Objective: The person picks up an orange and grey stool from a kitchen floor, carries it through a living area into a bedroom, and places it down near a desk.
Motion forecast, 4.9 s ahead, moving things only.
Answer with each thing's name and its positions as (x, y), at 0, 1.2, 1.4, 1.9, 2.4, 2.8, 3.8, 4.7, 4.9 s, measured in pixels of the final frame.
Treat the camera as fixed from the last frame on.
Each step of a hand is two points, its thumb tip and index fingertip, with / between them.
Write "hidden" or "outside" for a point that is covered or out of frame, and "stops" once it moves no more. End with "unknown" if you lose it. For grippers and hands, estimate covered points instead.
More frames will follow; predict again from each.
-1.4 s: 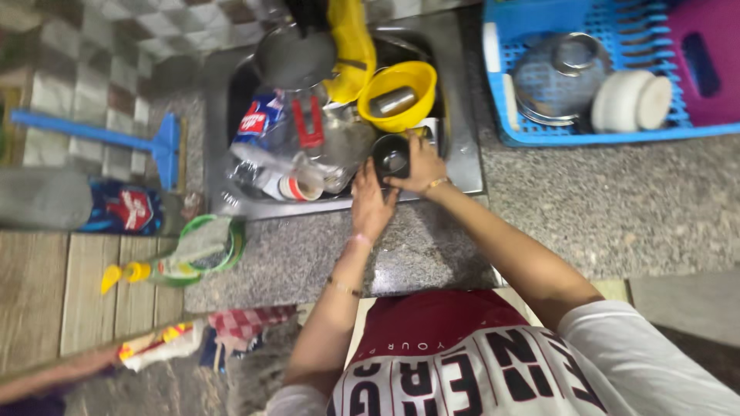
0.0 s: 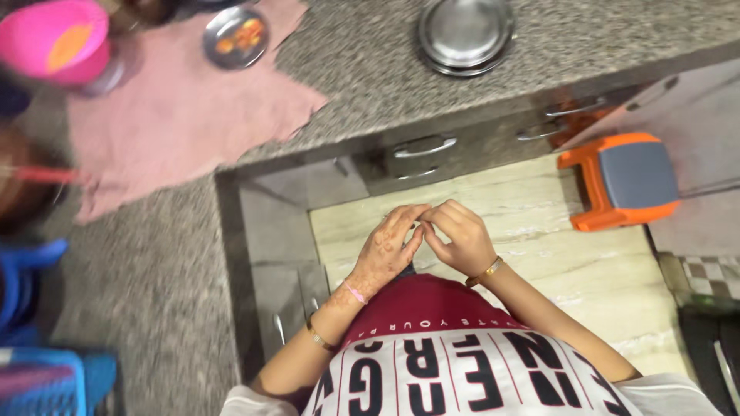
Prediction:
metal spatula with green handle: hidden outside outside outside (344, 227) outside outside outside outside
left hand: (421, 230)/(425, 206) outside outside outside (443, 232)/(412, 220) outside outside outside outside
right hand: (424, 224)/(425, 218) outside outside outside (431, 205)/(412, 210) outside outside outside outside

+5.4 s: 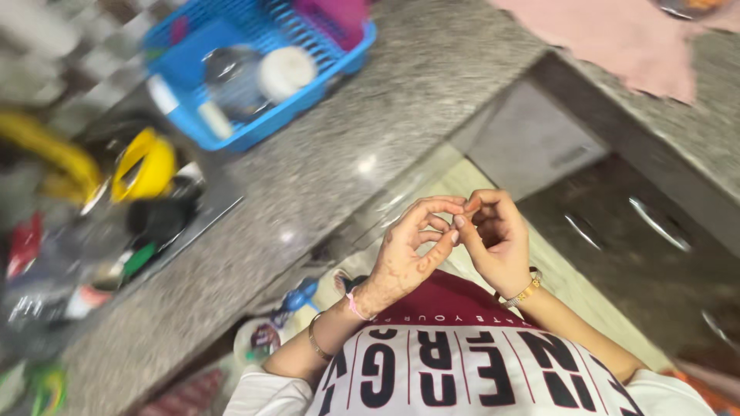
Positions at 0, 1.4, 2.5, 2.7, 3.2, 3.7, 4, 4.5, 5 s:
black pan with wooden handle: outside outside outside outside outside (699, 61) (484, 113) (234, 195) (99, 261)
left hand: (455, 236)/(459, 211) outside outside outside outside (466, 217)/(452, 208) (341, 381)/(325, 375) outside outside
right hand: (458, 220)/(469, 207) outside outside outside outside (699, 64)/(706, 53) (507, 73)/(510, 63) (278, 124)/(272, 117) (192, 177)/(190, 171)

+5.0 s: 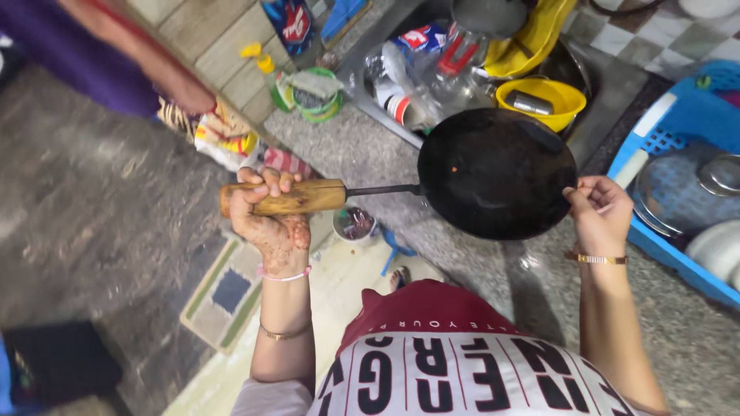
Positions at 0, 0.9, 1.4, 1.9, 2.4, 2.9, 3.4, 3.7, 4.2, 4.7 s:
black pan with wooden handle: (495, 174) outside outside outside (385, 3) (394, 2) stops
left hand: (255, 190)/(253, 181) (319, 24)/(302, 20) outside outside outside (359, 23)/(355, 3) (375, 208)/(375, 183) (397, 237)/(395, 210) (386, 305)/(372, 276) (256, 337)/(240, 308)
right hand: (568, 188)/(575, 185) (359, 63)/outside (403, 15)/outside (395, 34)/(397, 12) (387, 31)/(396, 9) (371, 46)/(359, 29) (385, 211)/(376, 195) (405, 239)/(398, 221) (389, 303)/(377, 292) (269, 333)/(254, 326)

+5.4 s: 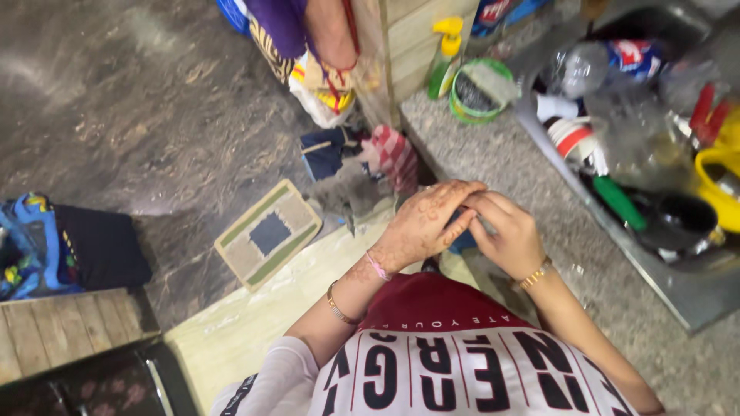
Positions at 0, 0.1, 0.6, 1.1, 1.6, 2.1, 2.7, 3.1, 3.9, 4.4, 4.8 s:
green dish soap bottle with yellow pump: (443, 69) (443, 69) (442, 70) (470, 39) outside outside outside stops
round green tub with scrubbers: (482, 91) (482, 91) (482, 91) (482, 91) (482, 91) (482, 91) (482, 91) (482, 91) (482, 105) (494, 112) (589, 81)
left hand: (471, 216)/(478, 185) (469, 164)/(477, 129) (444, 85)/(433, 41) (472, 51)/outside outside outside outside (540, 47)/outside (455, 101)/(456, 113) (484, 103)/(464, 102) (569, 72)/(543, 66)
right hand: (472, 215)/(469, 200) (479, 155)/(478, 142) (444, 59)/(458, 37) (471, 18)/outside outside outside outside (545, 31)/outside (504, 111)/(510, 106) (514, 111)/(509, 102) (614, 83)/(616, 69)

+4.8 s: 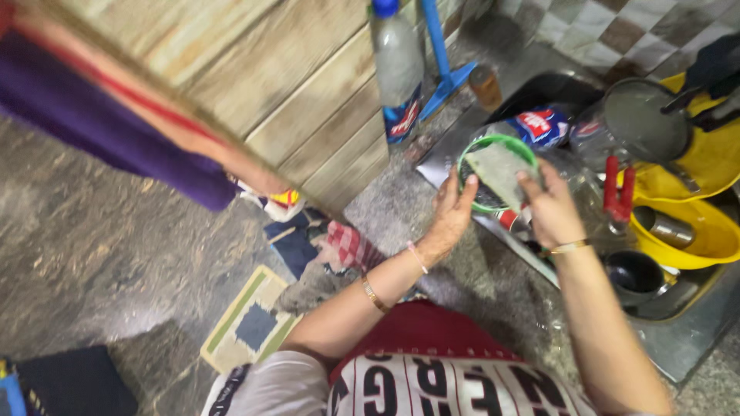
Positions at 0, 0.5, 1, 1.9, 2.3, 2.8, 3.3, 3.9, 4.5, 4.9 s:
round green tub with scrubbers: (498, 174) (555, 4) (491, 36) stops
left hand: (476, 176)/(456, 162) outside outside/(466, 16) outside (477, 160)/(500, 141) (435, 264)/(457, 251) (599, 187)/(629, 182) (666, 116)/(677, 126) (660, 115)/(672, 129) (663, 119)/(672, 128)
right hand: (520, 173)/(520, 156) outside (511, 28)/(512, 23) (530, 5)/outside (546, 156)/(519, 149) (505, 268)/(481, 257) (686, 202)/(665, 186) outside outside outside

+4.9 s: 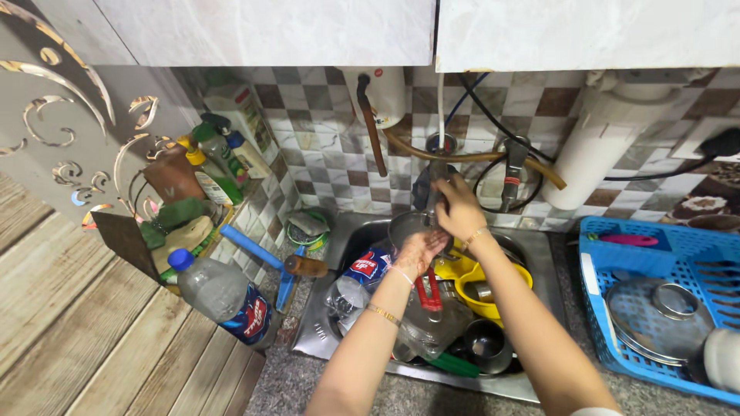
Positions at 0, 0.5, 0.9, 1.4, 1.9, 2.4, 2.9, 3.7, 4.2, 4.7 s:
left hand: (429, 232)/(439, 233) (426, 223)/(430, 232) (431, 229)/(447, 237) (423, 224)/(431, 232) (416, 226)/(416, 237) (462, 273)/(458, 242) (429, 252)/(418, 257) outside outside unknown
right hand: (441, 204)/(436, 186) (433, 236)/(427, 232) (434, 224)/(427, 228) (438, 247)/(429, 232) (439, 246)/(450, 233) (456, 251)/(430, 257) (439, 238)/(431, 250) outside unknown

